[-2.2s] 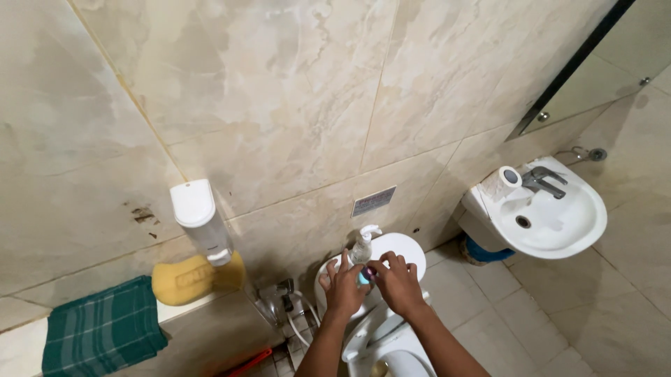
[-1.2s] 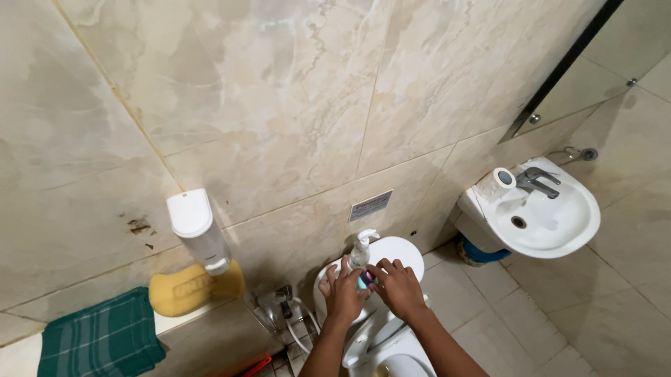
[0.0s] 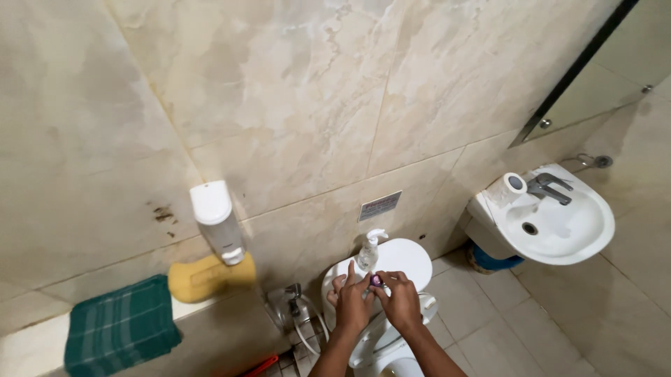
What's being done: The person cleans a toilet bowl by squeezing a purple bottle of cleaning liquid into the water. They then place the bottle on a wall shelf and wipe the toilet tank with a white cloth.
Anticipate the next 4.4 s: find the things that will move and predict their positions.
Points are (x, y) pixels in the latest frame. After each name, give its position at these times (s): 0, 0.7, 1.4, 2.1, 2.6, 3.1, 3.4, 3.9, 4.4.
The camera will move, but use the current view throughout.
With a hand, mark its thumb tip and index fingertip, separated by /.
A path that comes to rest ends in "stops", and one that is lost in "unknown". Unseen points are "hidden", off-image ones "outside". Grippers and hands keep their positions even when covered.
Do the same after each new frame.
turquoise bottle with purple cap: (373, 286) (363, 310) (320, 371) outside outside (125, 370) (34, 351) (18, 307) (22, 302)
left hand: (372, 299)/(372, 275) (372, 326)/(367, 305) outside outside outside outside outside outside outside
right hand: (376, 289)/(377, 272) (370, 322)/(371, 294) outside/(330, 363) outside outside outside/(78, 374) outside outside outside

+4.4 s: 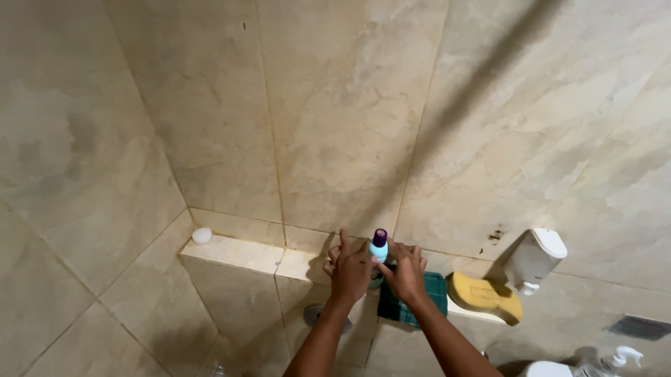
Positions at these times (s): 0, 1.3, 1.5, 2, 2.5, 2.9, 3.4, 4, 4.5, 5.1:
clear spray bottle with white trigger: (606, 364) (606, 364) (606, 364) (606, 364) (606, 364) (606, 364) (606, 364) (606, 364) outside outside
left hand: (375, 262)/(369, 242) (382, 301)/(376, 269) (383, 298)/(373, 269) (430, 328)/(413, 287) outside outside outside outside outside/(632, 356) outside/(638, 371)
right hand: (375, 264)/(385, 237) (387, 286)/(385, 245) (393, 290)/(397, 252) (462, 333)/(479, 293) outside outside outside outside outside/(668, 368) outside

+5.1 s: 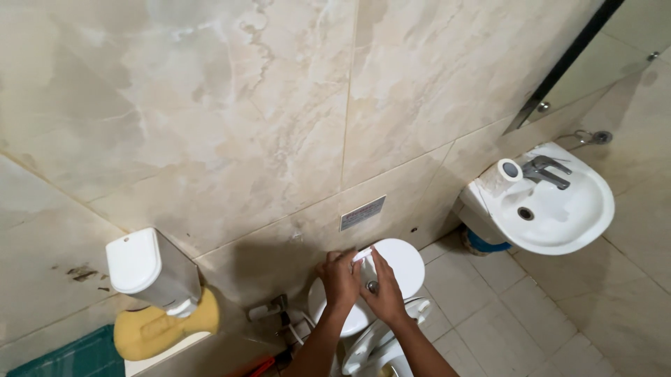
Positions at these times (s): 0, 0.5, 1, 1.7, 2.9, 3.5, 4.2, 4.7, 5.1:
clear spray bottle with white trigger: (366, 269) (387, 281) (443, 340) outside outside outside outside outside outside
left hand: (360, 263)/(357, 251) (394, 286)/(390, 276) outside/(461, 364) outside outside outside outside outside outside
right hand: (358, 289)/(374, 247) (382, 298)/(410, 261) (448, 374)/(487, 335) outside outside outside outside outside outside

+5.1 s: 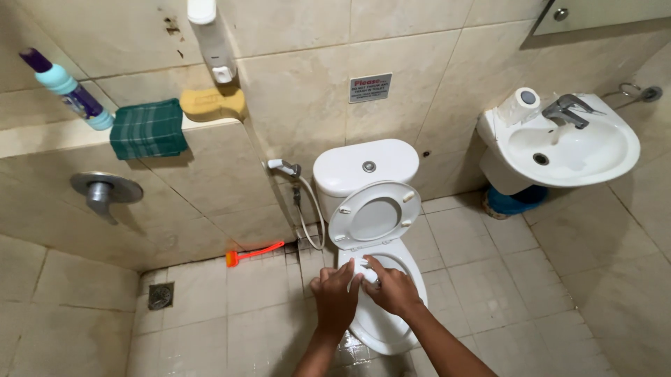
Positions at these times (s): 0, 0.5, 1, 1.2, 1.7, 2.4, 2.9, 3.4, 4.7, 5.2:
clear spray bottle with white trigger: (368, 275) (382, 270) (378, 272) (373, 276) (382, 270) (400, 268) (397, 273) (382, 278) (356, 269) (370, 271)
left hand: (360, 278)/(353, 260) (382, 284)/(376, 270) (376, 286)/(361, 267) (373, 290)/(358, 270) (379, 283)/(371, 263) (395, 280)/(392, 261) (394, 295)/(389, 273) (381, 298)/(374, 277) (358, 295)/(347, 277) (370, 300)/(362, 278)
right hand: (365, 285)/(366, 256) (386, 279)/(384, 264) (379, 281)/(372, 255) (374, 284)/(375, 269) (386, 276)/(380, 250) (400, 273)/(401, 253) (398, 277)/(399, 267) (380, 284)/(380, 266) (355, 274)/(353, 256) (370, 274)/(371, 264)

